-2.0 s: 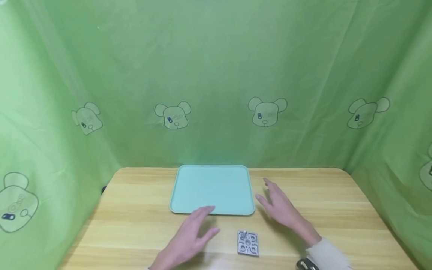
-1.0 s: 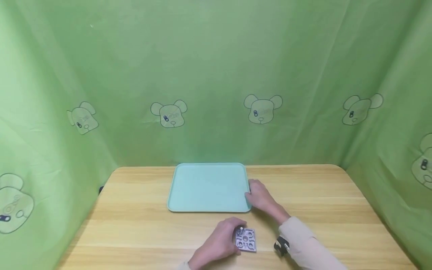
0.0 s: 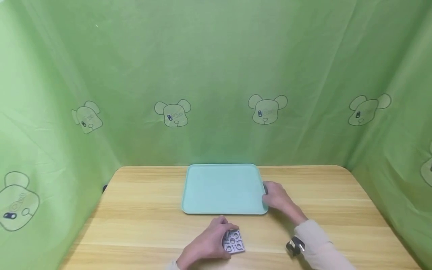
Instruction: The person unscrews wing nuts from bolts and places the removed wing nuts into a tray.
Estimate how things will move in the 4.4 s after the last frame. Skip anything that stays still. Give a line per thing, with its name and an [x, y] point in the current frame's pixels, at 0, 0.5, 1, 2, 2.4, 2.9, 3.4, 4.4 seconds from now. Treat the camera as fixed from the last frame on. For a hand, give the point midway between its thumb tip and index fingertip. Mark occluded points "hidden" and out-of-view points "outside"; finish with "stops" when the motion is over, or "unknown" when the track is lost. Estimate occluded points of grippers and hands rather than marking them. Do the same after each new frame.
grey square block with bolt: [233, 241] [233, 243] [230, 244] [223, 228] [221, 217] [221, 214] [224, 205] [223, 196]
metal wing nut: [226, 236] [225, 239] [224, 244] [226, 233] [224, 223] [225, 220] [229, 210] [228, 202]
left hand: [245, 241] [241, 241] [237, 241] [234, 227] [232, 217] [232, 214] [235, 204] [234, 195]
right hand: [273, 192] [278, 192] [278, 193] [281, 191] [282, 190] [280, 192] [274, 183] [245, 192]

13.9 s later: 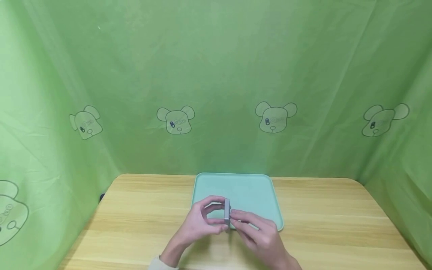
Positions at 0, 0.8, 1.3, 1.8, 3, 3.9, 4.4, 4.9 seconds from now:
metal wing nut: [232, 217] [233, 219] [236, 223] [232, 220] [229, 218] [236, 228] [234, 224] [232, 223]
left hand: [237, 212] [236, 213] [239, 216] [237, 214] [234, 212] [241, 221] [239, 219] [236, 217]
right hand: [243, 221] [245, 212] [245, 218] [242, 221] [243, 216] [245, 224] [244, 223] [242, 226]

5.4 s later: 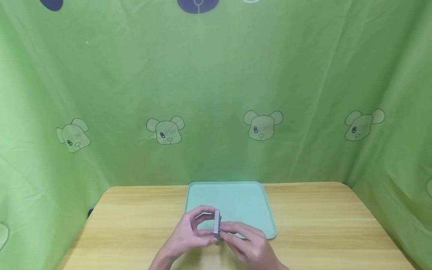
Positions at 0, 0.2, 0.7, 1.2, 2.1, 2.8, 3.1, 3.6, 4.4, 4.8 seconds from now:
right hand: [232, 234] [230, 233] [235, 223] [236, 228] [233, 233] [231, 232] [231, 225] [234, 227] [231, 232] [232, 233]

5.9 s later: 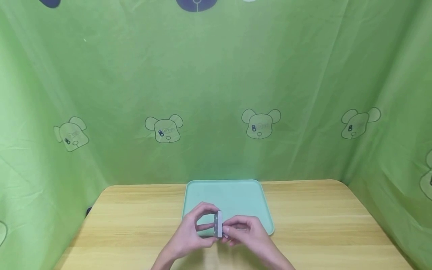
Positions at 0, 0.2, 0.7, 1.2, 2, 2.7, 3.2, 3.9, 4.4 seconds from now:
metal wing nut: [225, 232] [226, 233] [222, 227] [220, 227] [221, 223] [224, 229] [222, 228] [221, 226] [220, 225]

